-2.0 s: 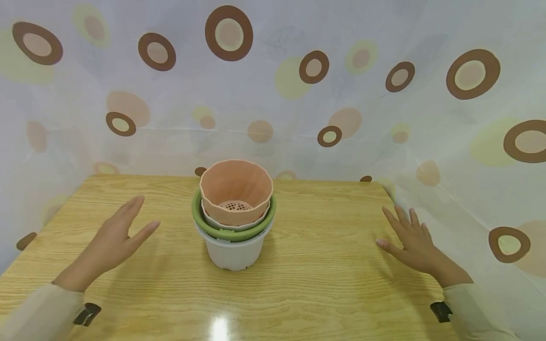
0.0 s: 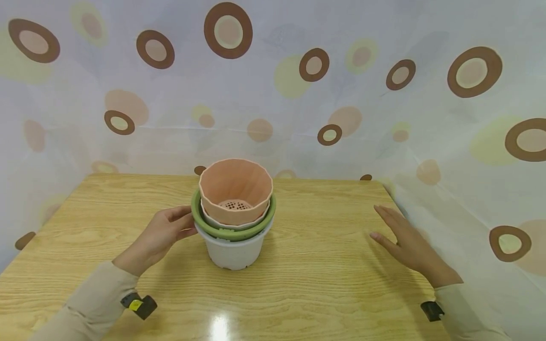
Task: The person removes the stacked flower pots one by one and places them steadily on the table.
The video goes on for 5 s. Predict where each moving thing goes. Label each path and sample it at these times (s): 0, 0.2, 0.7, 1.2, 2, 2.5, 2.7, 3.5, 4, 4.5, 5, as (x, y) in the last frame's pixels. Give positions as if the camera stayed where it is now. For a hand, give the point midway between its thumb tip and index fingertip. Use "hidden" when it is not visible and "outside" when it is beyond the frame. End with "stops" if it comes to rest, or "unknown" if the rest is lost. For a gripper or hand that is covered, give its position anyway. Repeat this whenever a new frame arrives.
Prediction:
right hand: (375, 218) (373, 218) (366, 216) (340, 209) (303, 210) (279, 203) (268, 205) (245, 214) stops

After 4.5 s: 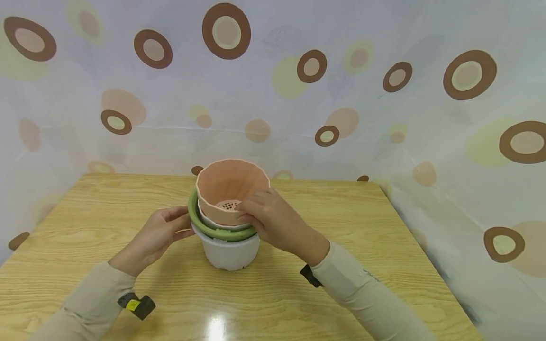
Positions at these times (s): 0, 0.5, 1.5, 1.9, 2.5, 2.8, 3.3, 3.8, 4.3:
peach plastic flower pot: (233, 192) (233, 193) (233, 190) (233, 188) (233, 185) (233, 183) (233, 179) (236, 174) (245, 167)
right hand: (247, 217) (246, 216) (250, 209) (250, 209) (250, 207) (249, 204) (248, 201) (252, 198) (261, 192)

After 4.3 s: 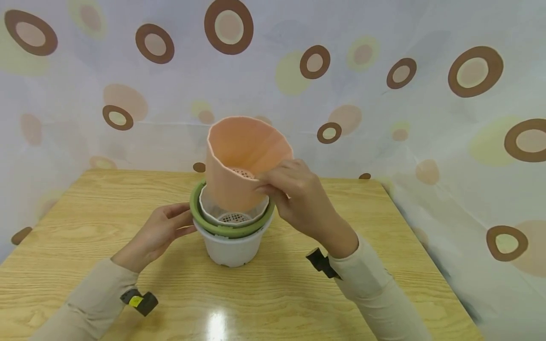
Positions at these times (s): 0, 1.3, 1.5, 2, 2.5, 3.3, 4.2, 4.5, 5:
peach plastic flower pot: (247, 164) (285, 157) (292, 158) (309, 164) (312, 178) (306, 202) (300, 219) stops
right hand: (263, 189) (300, 183) (305, 183) (317, 187) (321, 198) (313, 219) (307, 233) stops

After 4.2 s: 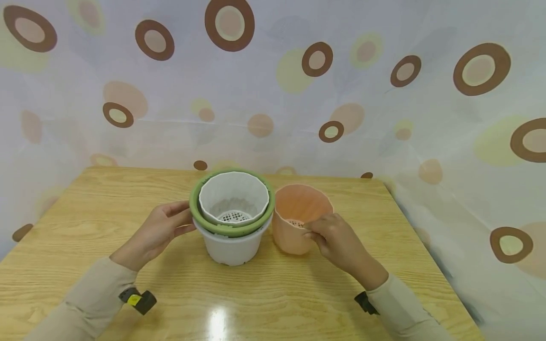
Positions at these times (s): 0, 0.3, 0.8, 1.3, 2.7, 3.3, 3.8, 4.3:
right hand: (308, 232) (307, 234) (308, 236) (307, 237) (305, 232) (311, 230) (310, 225) (302, 215)

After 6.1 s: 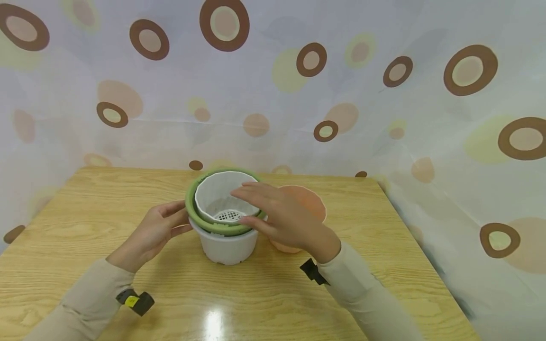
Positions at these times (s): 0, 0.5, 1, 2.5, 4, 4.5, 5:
right hand: (244, 208) (236, 211) (230, 214) (237, 223) (237, 221) (238, 220) (241, 219)

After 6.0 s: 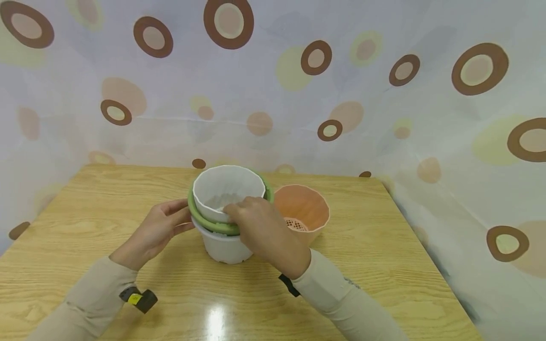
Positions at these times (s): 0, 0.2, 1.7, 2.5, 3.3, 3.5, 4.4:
small white scalloped flower pot: (229, 194) (228, 192) (228, 184) (229, 178) (235, 172) (236, 170) (257, 163)
right hand: (243, 215) (242, 211) (240, 203) (240, 195) (246, 189) (247, 188) (274, 181)

